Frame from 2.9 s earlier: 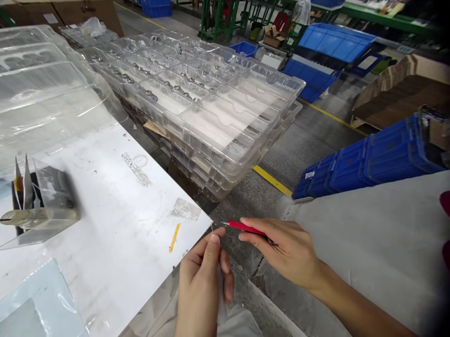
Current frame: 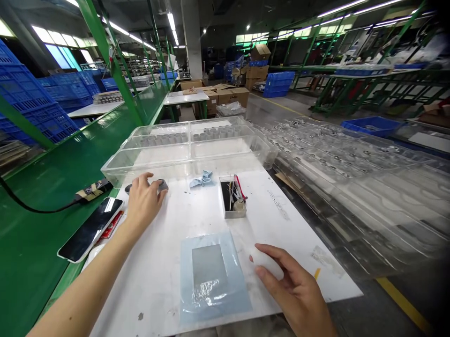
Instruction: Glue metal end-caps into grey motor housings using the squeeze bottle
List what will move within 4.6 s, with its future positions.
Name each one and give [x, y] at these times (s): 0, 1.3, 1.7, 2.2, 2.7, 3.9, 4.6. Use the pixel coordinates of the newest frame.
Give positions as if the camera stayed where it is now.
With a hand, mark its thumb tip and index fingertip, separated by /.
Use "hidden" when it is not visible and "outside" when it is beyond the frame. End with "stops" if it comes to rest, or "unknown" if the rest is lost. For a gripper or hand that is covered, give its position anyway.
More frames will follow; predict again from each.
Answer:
white glue squeeze bottle: [266, 263] [267, 281] [265, 280] [264, 278] [266, 275] stops
grey motor housing: [161, 186] [195, 292] stops
left hand: [169, 186]/[165, 179] [203, 299]/[200, 273] [207, 296]/[201, 272] [206, 296]/[199, 273] [206, 298]/[199, 274] [204, 296]/[198, 289] [205, 297]/[197, 274]
right hand: [259, 264]/[255, 246] [261, 281]/[247, 275] [256, 280]/[245, 276] [254, 277]/[245, 274] [259, 274]/[245, 269] [254, 276]/[244, 270] [260, 274]/[245, 269]

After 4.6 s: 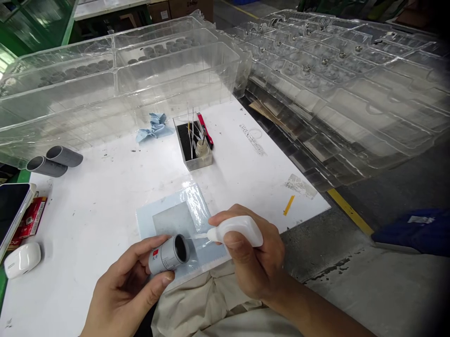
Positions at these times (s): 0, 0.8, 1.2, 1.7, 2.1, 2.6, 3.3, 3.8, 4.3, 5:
white glue squeeze bottle: [237, 231] [238, 232] [238, 232] [244, 233] [241, 233] [237, 231] [235, 230] [246, 226] [241, 227] [237, 225]
left hand: [170, 265]/[162, 240] [170, 266]/[163, 239] [171, 267]/[164, 242] [172, 265]/[165, 241] [168, 267]/[163, 264] [168, 269]/[164, 267] [167, 273]/[167, 273] [169, 270]/[166, 243] [168, 269]/[159, 272] [168, 271]/[160, 275]
right hand: [225, 235]/[210, 228] [227, 235]/[211, 228] [224, 235]/[211, 231] [235, 237]/[217, 236] [227, 239]/[213, 231] [224, 235]/[211, 233] [221, 232]/[210, 236] [241, 224]/[221, 232] [232, 231]/[216, 225] [227, 224]/[212, 230]

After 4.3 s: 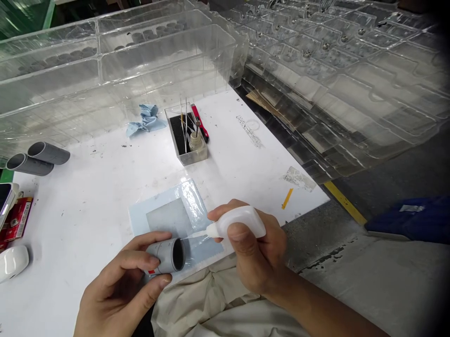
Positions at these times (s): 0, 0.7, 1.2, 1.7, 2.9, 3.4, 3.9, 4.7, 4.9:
white glue squeeze bottle: [238, 223] [234, 221] [233, 229] [231, 230] [252, 126] [233, 126] stops
left hand: [162, 269]/[153, 272] [163, 270]/[154, 275] [164, 270]/[155, 279] [166, 270]/[156, 296] unknown
right hand: [227, 229]/[211, 223] [222, 222]/[207, 228] [217, 231]/[207, 247] [216, 232]/[204, 247] [248, 125]/[247, 116] [274, 89]/[269, 78] [272, 38]/[273, 45] [256, 198]/[239, 188] [244, 204]/[230, 193]

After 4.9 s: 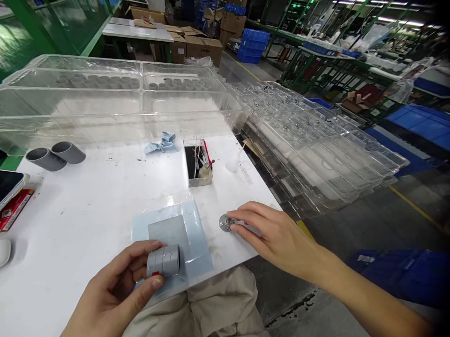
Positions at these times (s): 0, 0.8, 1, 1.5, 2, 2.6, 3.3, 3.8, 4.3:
grey motor housing: [164, 261] [160, 265] [160, 266] [161, 267] [164, 261] [159, 237] [163, 241] [161, 235] [161, 236]
round metal end-cap: [226, 223] [183, 262] [182, 262] [182, 264] [181, 254] [174, 246] [167, 237] stops
thin dark applicator stick: hidden hidden hidden hidden hidden hidden [202, 164] [167, 229] [166, 228]
left hand: [163, 269]/[157, 245] [161, 277]/[149, 267] [162, 277]/[150, 268] [161, 277]/[151, 271] [166, 273]/[157, 252] [163, 241]/[151, 213] [170, 243]/[169, 222] [171, 241]/[168, 213] [169, 242]/[168, 216]
right hand: [237, 227]/[226, 217] [190, 271]/[182, 255] [190, 272]/[180, 259] [190, 274]/[179, 260] [186, 253]/[181, 245] [199, 224]/[189, 218] [212, 158]/[210, 161] [179, 232]/[166, 227] [175, 230]/[161, 227]

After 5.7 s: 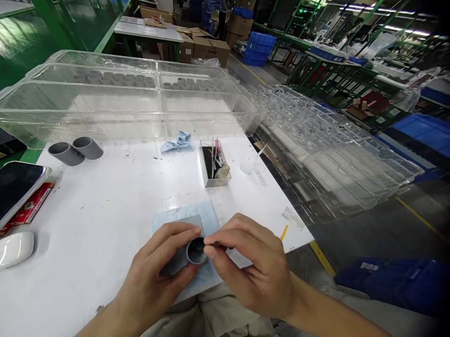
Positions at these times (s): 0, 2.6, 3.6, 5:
white glue squeeze bottle: [247, 166] [259, 212] [280, 257] [261, 191]
grey motor housing: [87, 148] [87, 148] [170, 260] [137, 213]
thin dark applicator stick: [205, 245] hidden hidden [230, 165]
left hand: [191, 255]/[203, 233] [17, 205]/[9, 188] [169, 275]/[159, 285] unknown
right hand: [215, 246]/[207, 243] [259, 222]/[254, 204] [261, 253]/[256, 239] [253, 192]/[256, 183]

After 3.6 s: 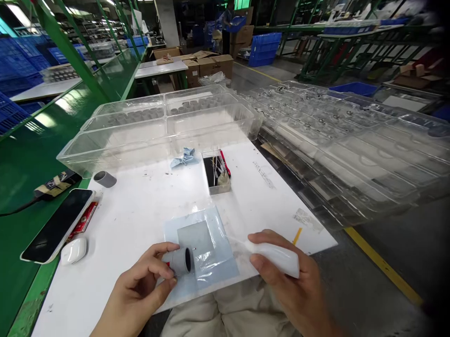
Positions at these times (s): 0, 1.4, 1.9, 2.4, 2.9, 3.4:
white glue squeeze bottle: [274, 257] [264, 194] [259, 198] stops
grey motor housing: hidden hidden hidden outside [138, 313] [148, 301]
grey motor housing: [179, 261] [151, 221] stops
round metal end-cap: hidden hidden hidden hidden [132, 296] [149, 286]
tiny metal part: [194, 248] [194, 248] [194, 248] [193, 252] [192, 257] [190, 264]
right hand: [252, 252]/[250, 240] [255, 196]/[260, 186] [205, 249]/[195, 249] [203, 245]/[202, 259] [196, 249]/[193, 257] [195, 261]/[196, 264]

